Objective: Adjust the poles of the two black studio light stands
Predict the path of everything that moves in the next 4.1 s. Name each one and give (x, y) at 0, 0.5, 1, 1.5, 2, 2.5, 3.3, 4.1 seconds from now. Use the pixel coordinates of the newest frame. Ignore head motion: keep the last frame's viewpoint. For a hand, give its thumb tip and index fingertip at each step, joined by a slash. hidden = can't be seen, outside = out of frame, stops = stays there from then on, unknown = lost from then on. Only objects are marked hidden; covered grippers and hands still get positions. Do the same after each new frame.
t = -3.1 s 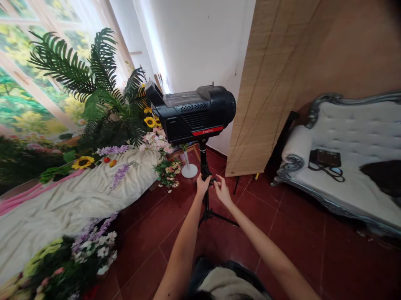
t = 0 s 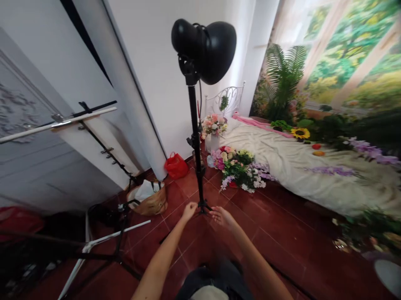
black light stand with dome reflector lamp: (196, 137) (194, 127) (192, 128) (190, 127) (189, 127) (188, 132) (189, 130) (190, 127)
right hand: (217, 207)/(213, 209) (203, 163)/(204, 166) (205, 166)/(203, 166) (207, 169)/(204, 167) (205, 168)/(204, 166) (204, 165)/(200, 163) unknown

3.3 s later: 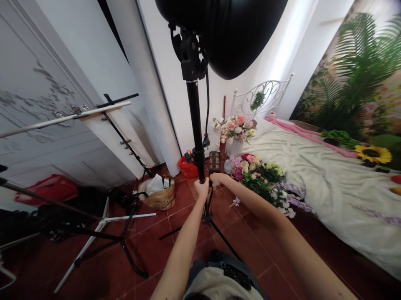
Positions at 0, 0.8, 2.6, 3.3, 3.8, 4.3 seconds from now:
black light stand with dome reflector lamp: (198, 137) (197, 135) (200, 157) stops
left hand: (208, 178)/(207, 183) (208, 179)/(207, 183) (210, 187)/(207, 185) stops

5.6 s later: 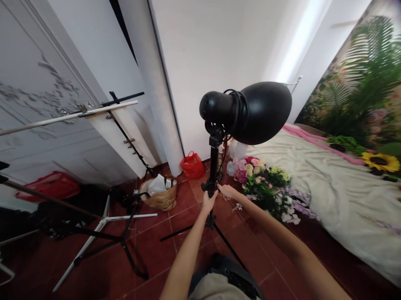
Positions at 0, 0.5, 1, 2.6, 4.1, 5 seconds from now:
black light stand with dome reflector lamp: (214, 163) (214, 163) (213, 163) (211, 156) (207, 138) (206, 138)

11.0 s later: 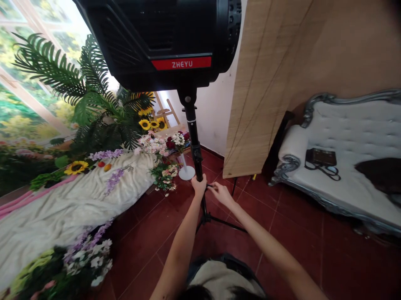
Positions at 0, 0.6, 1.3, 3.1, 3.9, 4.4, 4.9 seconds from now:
right hand: (209, 188)/(210, 188) (213, 183)/(214, 193) (210, 184)/(211, 192) outside unknown

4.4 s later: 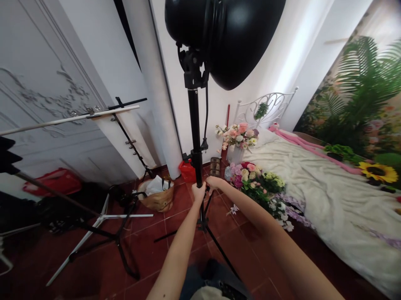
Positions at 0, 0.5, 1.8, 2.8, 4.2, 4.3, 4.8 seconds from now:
black light stand with dome reflector lamp: (196, 137) (198, 137) (200, 136) (198, 136) hidden (201, 162) (200, 161)
right hand: (205, 190)/(207, 186) (208, 189)/(205, 187) (208, 188)/(205, 184) (189, 163)/(197, 153) (201, 195)/(204, 185) (204, 196)/(205, 186) (209, 186)/(207, 183)

